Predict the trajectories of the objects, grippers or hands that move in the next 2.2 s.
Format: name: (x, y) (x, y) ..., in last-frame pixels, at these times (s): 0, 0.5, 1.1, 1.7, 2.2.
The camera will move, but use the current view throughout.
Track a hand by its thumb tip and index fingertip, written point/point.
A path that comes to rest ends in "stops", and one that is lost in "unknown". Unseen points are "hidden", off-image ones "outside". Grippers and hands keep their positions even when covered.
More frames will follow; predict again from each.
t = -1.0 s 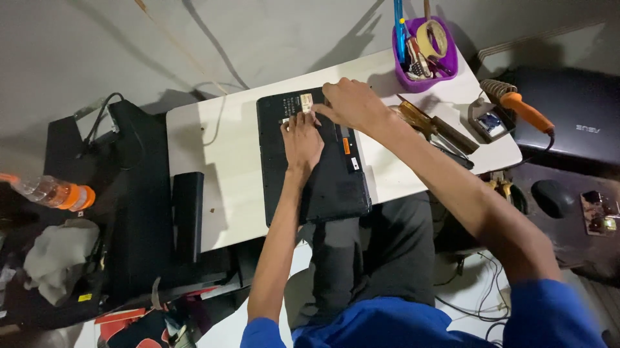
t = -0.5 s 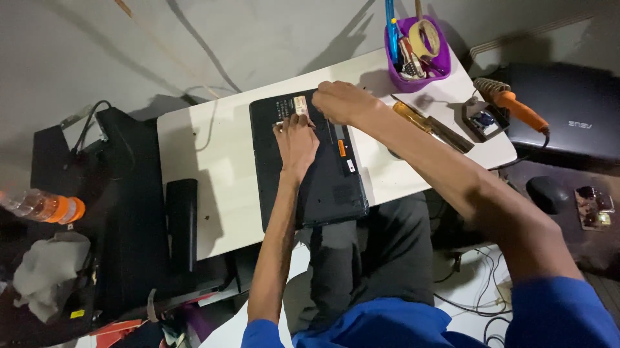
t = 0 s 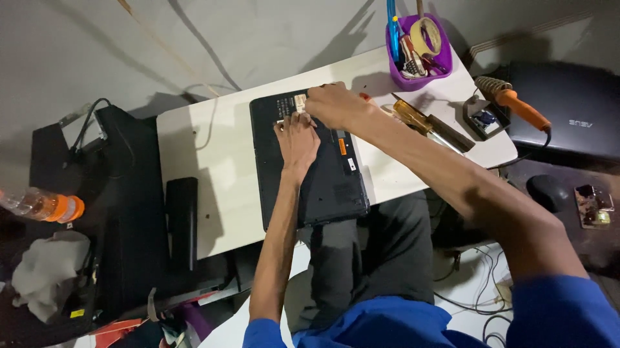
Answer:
right hand: (323, 120)/(318, 112) (326, 118)/(324, 110) (333, 115)/(333, 112) (332, 129)/(338, 131) (320, 123)/(328, 130)

